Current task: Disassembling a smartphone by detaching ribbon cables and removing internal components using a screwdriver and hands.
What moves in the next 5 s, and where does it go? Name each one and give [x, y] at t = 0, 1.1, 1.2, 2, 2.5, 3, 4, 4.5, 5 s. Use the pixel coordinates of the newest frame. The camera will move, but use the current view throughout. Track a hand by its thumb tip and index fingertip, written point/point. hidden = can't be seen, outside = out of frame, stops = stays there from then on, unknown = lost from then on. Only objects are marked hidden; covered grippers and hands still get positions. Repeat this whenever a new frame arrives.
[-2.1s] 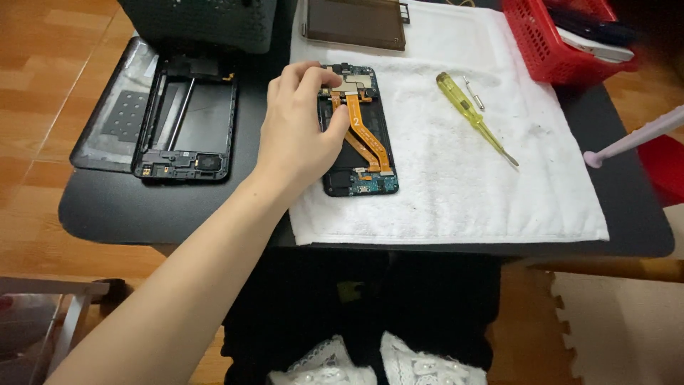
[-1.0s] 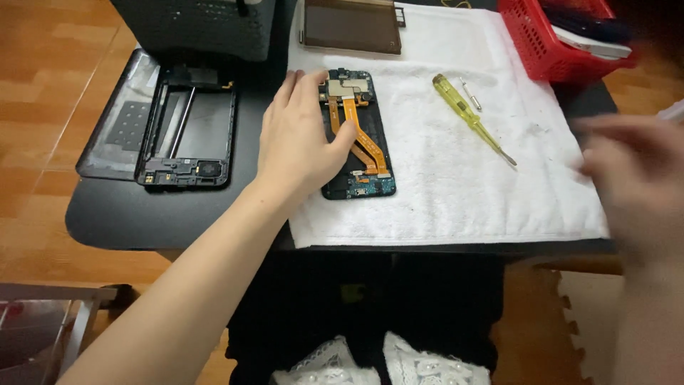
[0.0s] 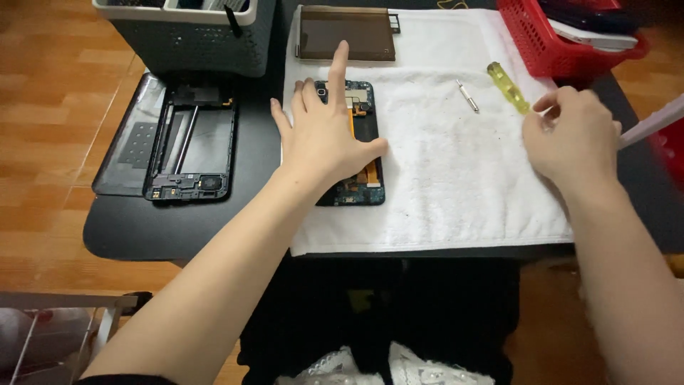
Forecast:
opened smartphone body with circuit boards: [353, 143] [369, 128] [366, 118] [361, 134] stops
wide orange ribbon cable: [370, 169] hidden hidden hidden hidden hidden hidden hidden [367, 128]
left hand: [386, 144]/[345, 44] [394, 154]/[418, 66] [409, 131]/[412, 63] [390, 119]/[396, 104] [389, 120]/[395, 108] [389, 120]/[395, 108] [390, 124]/[394, 115] [387, 124]/[394, 113] [383, 118]/[392, 107]
right hand: [534, 113]/[539, 104] [453, 112]/[453, 110] [462, 108]/[458, 102] [454, 100]/[456, 91] [448, 108]/[452, 99] [460, 106]/[453, 97] [463, 107]/[453, 100] [457, 106]/[453, 99] [475, 98]/[468, 93]

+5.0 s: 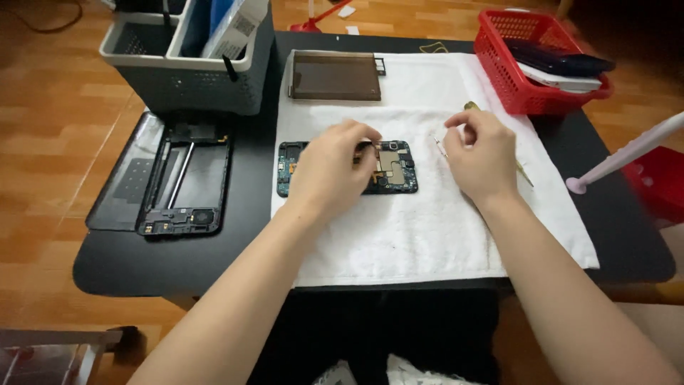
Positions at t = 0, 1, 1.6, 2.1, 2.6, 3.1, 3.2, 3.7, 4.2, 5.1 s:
opened smartphone body with circuit boards: [347, 168] [347, 168] [348, 168] [357, 158] stops
wide orange ribbon cable: [357, 164] [357, 164] [371, 169] [383, 159] [346, 155] stops
left hand: [367, 152]/[376, 142] [262, 91]/[328, 94] [404, 193]/[384, 119] [410, 192]/[403, 114] [308, 91]/[326, 80] [258, 111]/[289, 103] [264, 112]/[295, 109] [247, 109]/[304, 114] [285, 120]/[307, 118] [289, 127]/[311, 123]
right hand: [455, 133]/[448, 128] [425, 137]/[400, 137] [467, 133]/[448, 138] [469, 140]/[454, 136] [459, 142]/[441, 140] [463, 142]/[445, 137] [461, 143]/[443, 138] [460, 143]/[442, 137] [427, 138]/[418, 145] [421, 143]/[414, 144]

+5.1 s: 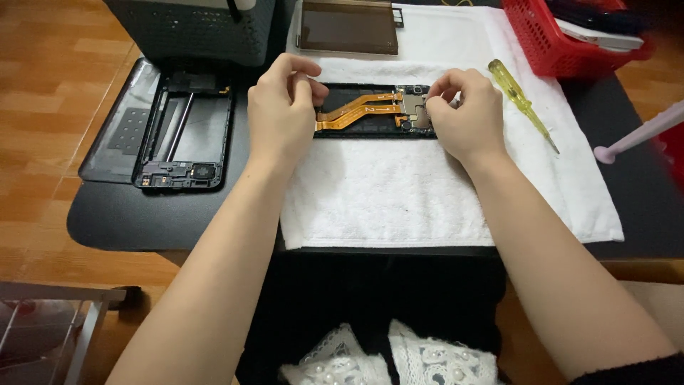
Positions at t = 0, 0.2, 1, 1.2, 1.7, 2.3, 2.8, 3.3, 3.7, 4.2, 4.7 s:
tiny black camera module: hidden hidden hidden hidden hidden [432, 84] [430, 86] [431, 86] [434, 89] [454, 75] [463, 70]
right hand: [438, 105]/[431, 106] [439, 105]/[433, 109] [439, 108]/[433, 104] [438, 106]/[434, 109] [452, 94]/[456, 90] [449, 89]/[449, 83] [446, 90]/[432, 84] [444, 91]/[431, 84] [446, 92]/[433, 90] [457, 82]/[453, 77] [459, 80]/[461, 73]

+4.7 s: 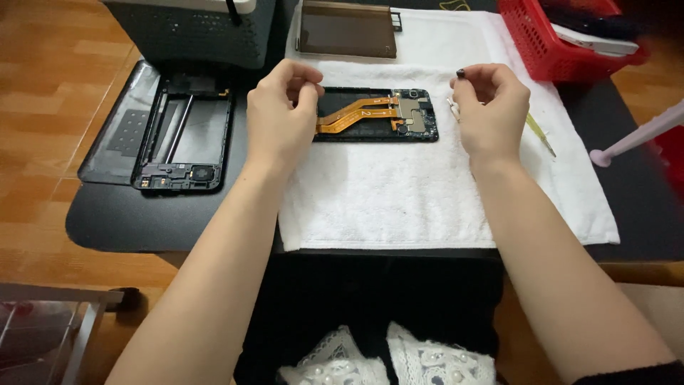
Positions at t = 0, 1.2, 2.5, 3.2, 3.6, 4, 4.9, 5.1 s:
tiny black camera module: [461, 74] [416, 43] hidden hidden hidden hidden hidden hidden
right hand: [457, 84]/[458, 76] [435, 47]/[422, 40] [425, 26]/[423, 24] [421, 22]/[413, 22] [418, 24]/[413, 25] [424, 21]/[416, 24] [418, 32]/[411, 18] [412, 29]/[413, 15]

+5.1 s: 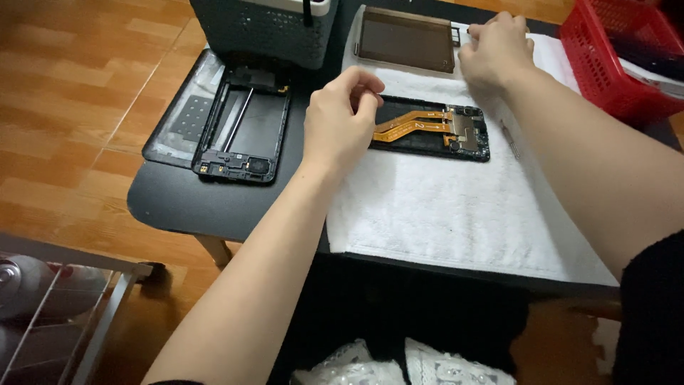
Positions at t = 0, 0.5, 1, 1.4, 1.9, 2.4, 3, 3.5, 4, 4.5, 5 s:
opened smartphone body with circuit boards: [421, 128] [421, 128] [421, 128] [421, 128] [421, 128] [421, 128] [421, 128] [421, 128] [421, 128] [426, 127] [440, 126]
small metal screwdriver bit: [510, 140] [510, 140] [510, 140] [510, 140] [510, 140] [510, 140] [510, 140] [510, 140] [517, 126] [510, 92] [555, 141]
wide orange ribbon cable: [411, 127] [411, 127] [411, 127] [411, 127] [411, 127] [411, 127] [411, 127] [411, 127] [411, 127] [418, 128] [432, 128]
left hand: [363, 96]/[382, 96] [363, 97]/[383, 95] [364, 98]/[383, 95] [364, 98]/[383, 95] [364, 98]/[383, 96] [364, 98]/[383, 95] [364, 97]/[383, 94] [356, 90]/[372, 81] [317, 48]/[339, 41] [374, 152]/[362, 50] [380, 150]/[387, 31]
right hand: [470, 43]/[470, 29] [468, 45]/[466, 34] [468, 45]/[465, 30] [472, 47]/[468, 31] [474, 45]/[463, 34] [472, 45]/[466, 33] [474, 48]/[467, 24] [500, 137]/[520, 146] [517, 137]/[519, 149] [513, 90]/[518, 86] [530, 129]/[534, 133]

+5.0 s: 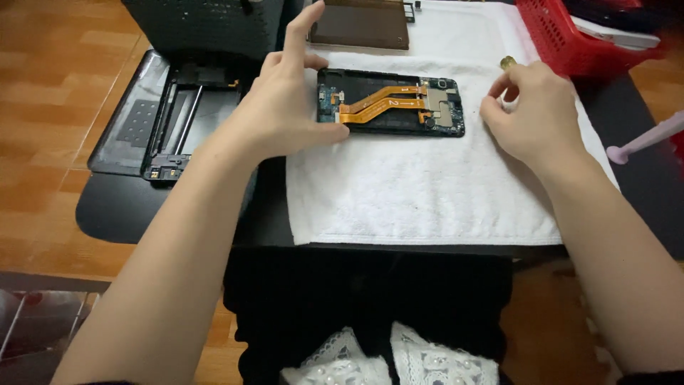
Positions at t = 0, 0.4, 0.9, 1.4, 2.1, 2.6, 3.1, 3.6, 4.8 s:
wide orange ribbon cable: [382, 106] [383, 109] [383, 111] [385, 108] [384, 107] [384, 109] [385, 108] [384, 106] [495, 7]
left hand: [335, 135]/[322, 9] [332, 97]/[336, 56] [323, 72]/[339, 82] [306, 110]/[332, 107] [319, 105]/[336, 112] [322, 105]/[338, 112] [323, 113]/[337, 112] [322, 117]/[339, 114] [323, 103]/[337, 86]
right hand: [489, 98]/[493, 102] [441, 94]/[427, 95] [434, 109]/[425, 110] [432, 111]/[427, 111] [427, 99]/[438, 108] [426, 96]/[426, 99] [428, 94]/[425, 99] [423, 101]/[425, 110] [533, 17]/[542, 10]

